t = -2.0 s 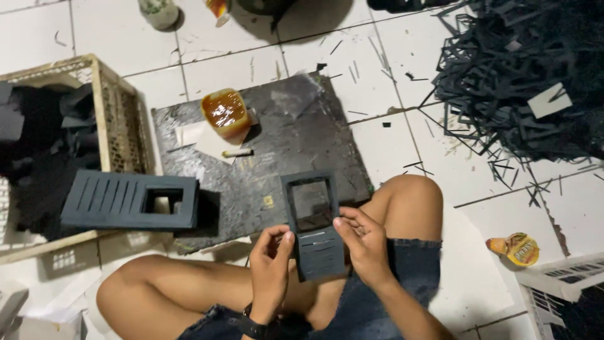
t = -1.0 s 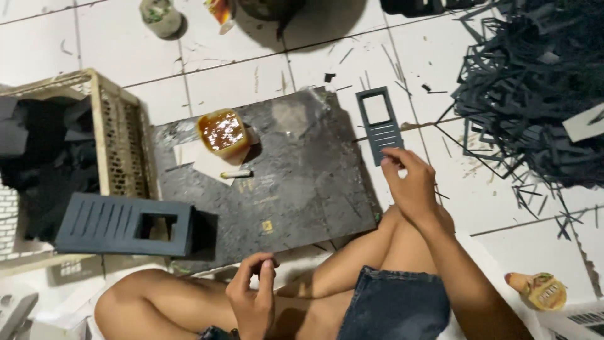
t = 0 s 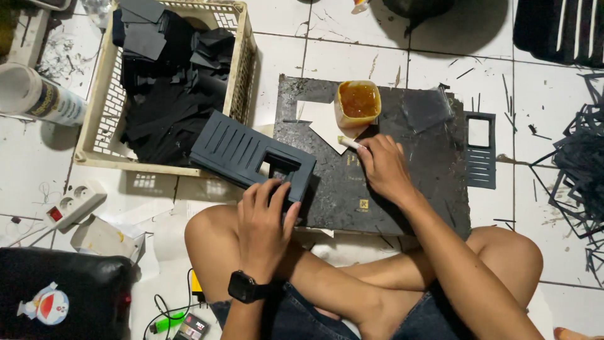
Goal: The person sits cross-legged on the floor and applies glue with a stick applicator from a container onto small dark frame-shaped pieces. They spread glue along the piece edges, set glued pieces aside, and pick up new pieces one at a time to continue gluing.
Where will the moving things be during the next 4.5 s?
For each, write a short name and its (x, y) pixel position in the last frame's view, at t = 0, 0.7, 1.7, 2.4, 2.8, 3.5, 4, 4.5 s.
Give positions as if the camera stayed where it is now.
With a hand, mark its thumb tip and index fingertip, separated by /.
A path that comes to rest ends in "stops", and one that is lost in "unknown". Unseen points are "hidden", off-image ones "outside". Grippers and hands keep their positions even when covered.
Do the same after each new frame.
white glue applicator stick: (353, 144) (386, 214) (331, 188) (332, 189) (340, 190) (354, 194) (399, 246) (392, 234)
black pen: hidden hidden hidden (447, 182) (472, 174) (436, 202) (434, 197) (434, 197)
left hand: (300, 203)/(288, 184) (317, 216)/(317, 203) (337, 197)/(336, 192) (340, 199)/(336, 194) (345, 200)/(343, 192) (356, 201)/(354, 195) (397, 258)/(400, 249) (292, 206)/(275, 183)
right hand: (358, 150)/(360, 149) (386, 229)/(385, 216) (455, 191)/(451, 201) (462, 204)/(456, 206) (481, 180)/(484, 173) (444, 202)/(445, 190) (399, 268)/(399, 243) (393, 251)/(394, 231)

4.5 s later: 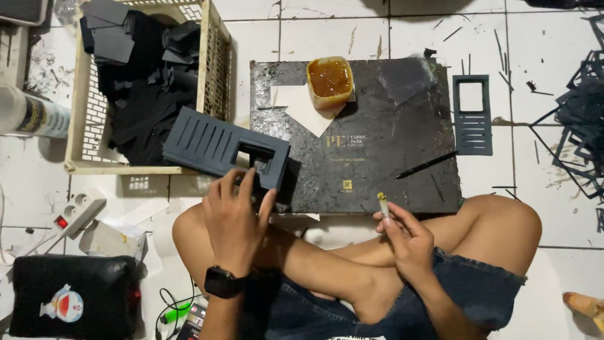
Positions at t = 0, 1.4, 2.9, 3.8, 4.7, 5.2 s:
stack of dark slotted frame pieces: (227, 150) (233, 155) (264, 110) stops
dark slotted frame piece: hidden hidden hidden (300, 194) (328, 175) (313, 173)
white glue applicator stick: (384, 208) (319, 177) (371, 208) (381, 210) (406, 184) (397, 146)
left hand: (272, 191)/(251, 170) (171, 131)/(154, 126) (267, 136)/(264, 115) (348, 196)/(335, 171) (336, 182)/(332, 152) (397, 269)/(412, 262)
right hand: (386, 225)/(387, 205) (317, 190)/(309, 174) (371, 218)/(358, 202) (383, 222)/(373, 202) (411, 197)/(408, 182) (403, 160)/(407, 145)

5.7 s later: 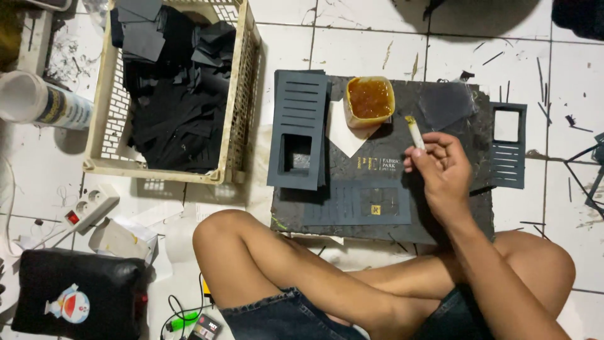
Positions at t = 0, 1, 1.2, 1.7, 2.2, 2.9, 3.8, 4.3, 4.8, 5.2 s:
dark slotted frame piece: (357, 206) (349, 196) (350, 195) (350, 197) (351, 199) (355, 195) (352, 197) (354, 194) (357, 198) (354, 200)
white glue applicator stick: (415, 134) (388, 95) (392, 108) (405, 136) (447, 183) (414, 187) (412, 210) (414, 192) (434, 207) (437, 205)
right hand: (418, 149)/(428, 134) (403, 88)/(400, 92) (407, 107)/(402, 103) (421, 121)/(411, 135) (464, 183)/(454, 176) (420, 194)/(419, 185) (419, 216)/(416, 211) (423, 195)/(419, 193) (444, 209)/(439, 204) (445, 208)/(440, 199)

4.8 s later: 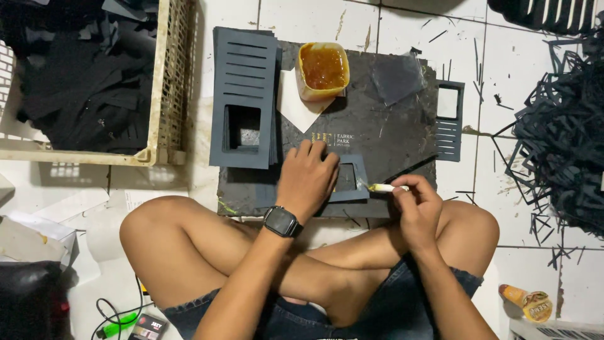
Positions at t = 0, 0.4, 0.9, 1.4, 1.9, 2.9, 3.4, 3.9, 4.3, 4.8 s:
white glue applicator stick: (387, 188) (391, 186) (373, 173) (370, 183) (372, 207) (370, 171) (367, 177) (367, 204) (388, 219) (391, 136)
left hand: (336, 163)/(330, 161) (356, 163)/(346, 154) (355, 162)/(346, 154) (356, 161)/(345, 154) (356, 160)/(345, 154) (355, 159)/(345, 154) (355, 159)/(345, 154) (355, 159)/(345, 153) (355, 152)/(346, 149) (317, 185)/(319, 175)
right hand: (397, 190)/(392, 185) (398, 189)/(393, 180) (378, 180)/(374, 171) (374, 186)/(369, 181) (375, 204)/(370, 203) (373, 175)/(369, 169) (372, 181)/(367, 175) (372, 206)/(367, 202) (404, 216)/(393, 212) (397, 147)/(405, 131)

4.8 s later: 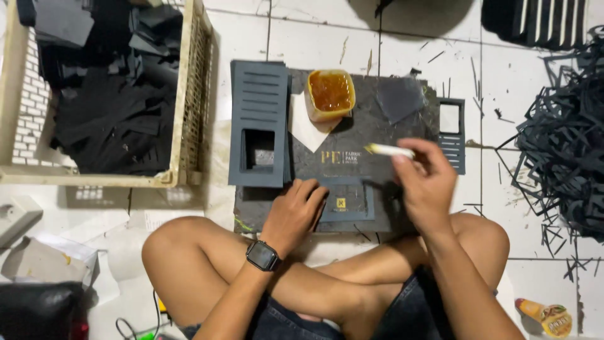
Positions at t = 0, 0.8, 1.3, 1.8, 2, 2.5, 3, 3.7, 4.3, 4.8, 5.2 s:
white glue applicator stick: (390, 150) (345, 107) (426, 160) (350, 195) (334, 186) (331, 190) (330, 209) (334, 219) (339, 221) (334, 219) (338, 214)
left hand: (322, 200)/(324, 190) (309, 195)/(312, 184) (308, 193)/(311, 184) (306, 189)/(309, 178) (305, 188)/(308, 178) (306, 188)/(308, 178) (306, 188)/(308, 179) (312, 197)/(311, 181) (312, 205)/(313, 182) stops
right hand: (396, 161)/(403, 146) (361, 95)/(357, 107) (434, 148)/(420, 152) (361, 201)/(359, 192) (340, 192)/(338, 184) (337, 194)/(335, 188) (337, 213)/(334, 208) (340, 225)/(337, 219) (344, 232)/(340, 225) (341, 228)/(339, 221) (344, 223)/(343, 216)

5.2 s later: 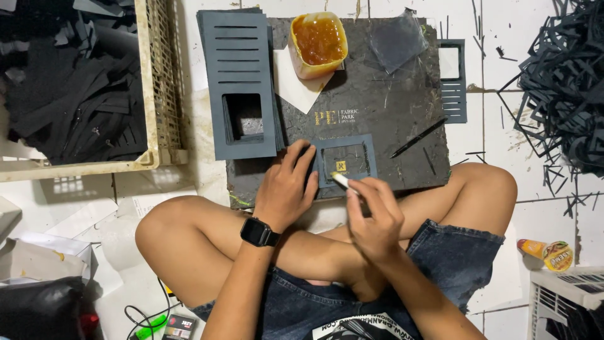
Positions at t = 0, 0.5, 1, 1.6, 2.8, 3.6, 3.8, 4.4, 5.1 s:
white glue applicator stick: (343, 180) (363, 183) (401, 164) (331, 37) (418, 31) (499, 94) (482, 142) (347, 188) (368, 186)
right hand: (350, 189)/(349, 182) (366, 192)/(365, 185) (402, 170)/(403, 164) (335, 41)/(337, 31) (440, 39)/(439, 28) (508, 95)/(493, 91) (498, 148)/(485, 146) (351, 199)/(354, 188) (371, 196)/(371, 191)

